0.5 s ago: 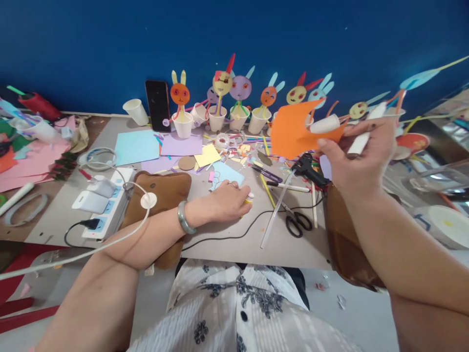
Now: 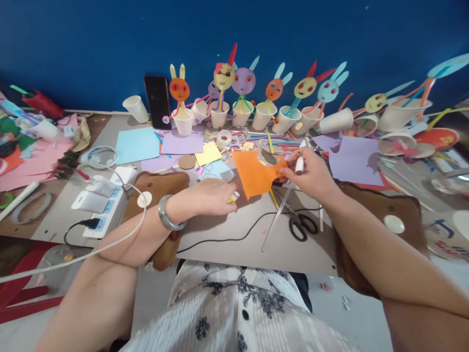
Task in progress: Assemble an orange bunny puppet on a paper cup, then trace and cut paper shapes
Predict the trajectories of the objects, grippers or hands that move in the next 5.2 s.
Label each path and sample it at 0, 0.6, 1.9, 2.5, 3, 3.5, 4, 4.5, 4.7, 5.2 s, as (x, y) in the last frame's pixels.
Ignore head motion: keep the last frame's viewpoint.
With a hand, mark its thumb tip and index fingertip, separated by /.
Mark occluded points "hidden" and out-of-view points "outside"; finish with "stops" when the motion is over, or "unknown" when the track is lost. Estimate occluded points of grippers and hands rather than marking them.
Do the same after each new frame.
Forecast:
orange paper sheet: (267, 172) (235, 207) (232, 207) (234, 205) (228, 204) (230, 206) (228, 210) (222, 211) (221, 208) (222, 190)
yellow glue stick with white end: (233, 198) (245, 188) (256, 188) (264, 182) (268, 179) (266, 179) (267, 178) (265, 180) stops
white marker pen: (318, 159) (273, 181) (276, 178) (283, 173) (287, 171) (285, 172) (287, 171) (284, 173) stops
left hand: (231, 203)/(229, 200) (247, 190)/(239, 188) (264, 188)/(255, 189) (242, 201)/(247, 197) (236, 210)/(227, 214) (248, 223)/(245, 198) (249, 217)/(247, 192) (243, 224)/(234, 212) (236, 223)/(238, 210) (234, 205)/(236, 210)

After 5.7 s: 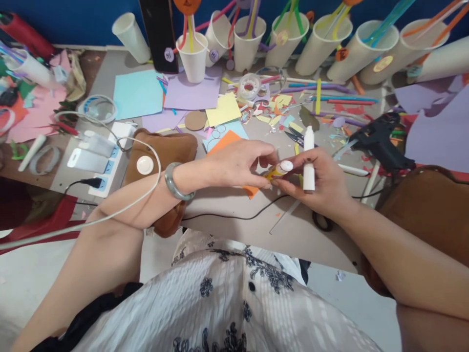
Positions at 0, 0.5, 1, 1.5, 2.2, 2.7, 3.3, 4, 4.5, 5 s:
yellow glue stick with white end: (279, 170) (267, 177) (258, 184) (258, 186) (256, 189) (256, 187) (257, 185) (258, 186) stops
white marker pen: (309, 159) (297, 166) (294, 166) (293, 167) (297, 166) (291, 168) (289, 169) (289, 169) (294, 202) (301, 251)
left hand: (268, 180)/(271, 170) (262, 188)/(260, 181) (250, 191)/(254, 191) (251, 193)/(256, 191) (255, 195)/(257, 192) (252, 194)/(254, 190) (250, 193)/(253, 188) (252, 194)/(253, 191) (256, 196)/(257, 195) (250, 191)/(257, 197)
right hand: (273, 180)/(291, 169) (264, 189)/(284, 175) (268, 184)/(279, 177) (271, 182)/(277, 178) (272, 183)/(274, 176) (269, 185)/(272, 179) stops

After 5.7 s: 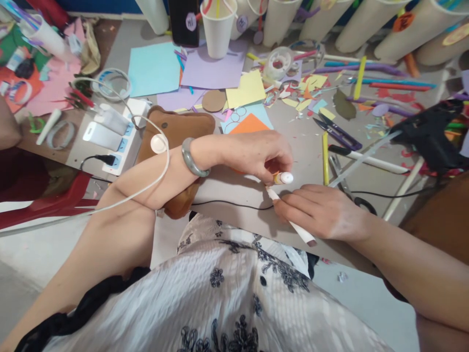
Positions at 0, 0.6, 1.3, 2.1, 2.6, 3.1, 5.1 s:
yellow glue stick with white end: (282, 178) (283, 178) (283, 179) (285, 178) (284, 178) (283, 177) (288, 164)
white marker pen: (291, 216) (293, 216) (324, 204) (297, 130) hidden hidden (347, 149)
left hand: (268, 180)/(277, 185) (269, 180)/(277, 185) (269, 181)/(277, 185) (272, 179)/(268, 185) (268, 177)/(268, 184) (269, 177)/(267, 185) (277, 174)/(279, 168)
right hand: (279, 204)/(276, 207) (278, 203)/(278, 207) (295, 190)/(302, 194) (271, 148)/(286, 164) (263, 166)/(273, 168) unknown

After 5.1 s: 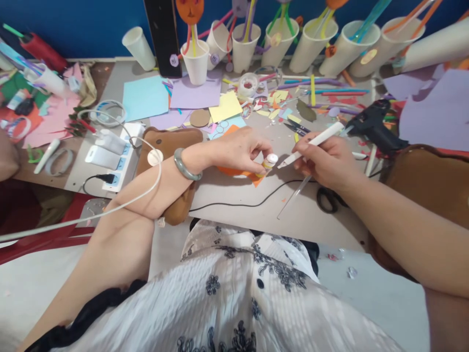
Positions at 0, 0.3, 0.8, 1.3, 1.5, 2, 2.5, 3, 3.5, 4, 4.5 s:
white marker pen: (311, 145) (324, 138) (322, 139) (320, 140) (319, 140) (318, 143) (319, 146) (302, 156) (310, 157) (306, 162) (308, 162)
left hand: (262, 172)/(262, 167) (271, 169)/(266, 165) (268, 171)/(266, 169) (268, 172)/(267, 170) (269, 173)/(266, 170) (269, 172)/(266, 171) (271, 172)/(264, 175) (271, 172)/(263, 176) (268, 170)/(265, 174) stops
right hand: (290, 145)/(297, 153) (300, 134)/(306, 144) (297, 136)/(304, 145) (296, 137)/(303, 144) (294, 137)/(301, 145) (296, 142)/(299, 148) (298, 147)/(297, 152) (288, 160)/(276, 146) (286, 159)/(282, 156) (280, 167)/(288, 166) (284, 166)/(289, 168)

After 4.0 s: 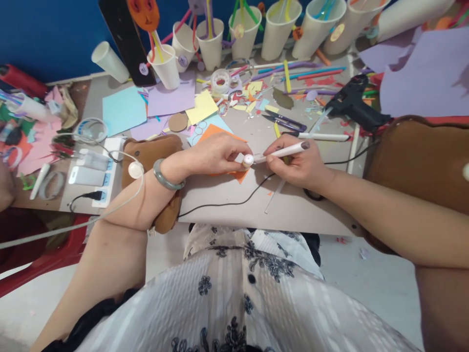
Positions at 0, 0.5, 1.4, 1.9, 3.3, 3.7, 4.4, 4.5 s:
white marker pen: (282, 153) (283, 153) (281, 155) (280, 159) (268, 190) (296, 147) (236, 121) (233, 123)
right hand: (258, 161)/(267, 159) (261, 160)/(267, 160) (258, 164)/(264, 163) (259, 166)/(266, 167) (258, 190)/(261, 193) (274, 151)/(280, 151) (226, 139)/(251, 145) (225, 140)/(249, 145)

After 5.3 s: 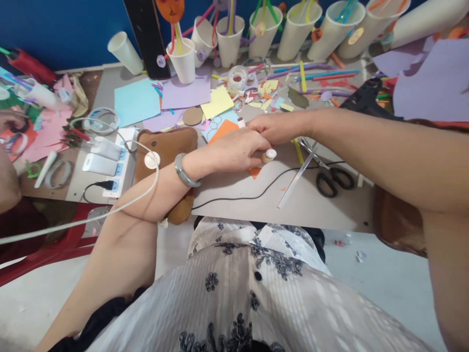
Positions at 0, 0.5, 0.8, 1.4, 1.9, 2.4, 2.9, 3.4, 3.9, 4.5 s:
yellow glue stick with white end: (268, 156) (269, 156) (269, 156) (268, 157) (263, 131) (260, 139) (259, 146) (258, 149) (258, 149) (256, 136)
white marker pen: (242, 124) (240, 125) (242, 122) (274, 113) (342, 101) (301, 148) (294, 158) (290, 160) (292, 160) (301, 155)
left hand: (265, 159)/(257, 165) (263, 160)/(257, 166) (265, 160)/(256, 167) (268, 161)/(255, 166) (261, 136)/(258, 133) (258, 142)/(256, 140) (258, 149)/(255, 145) (257, 151)/(255, 147) (256, 152)/(254, 148) (254, 139)/(255, 135)
right hand: (247, 150)/(257, 145) (248, 154)/(251, 150) (243, 147)/(250, 146) (255, 120)/(270, 127) (311, 110)/(314, 115) (279, 157)/(287, 153) (271, 165)/(283, 164) (268, 167)/(279, 166) (271, 168)/(281, 167) (286, 159)/(290, 160)

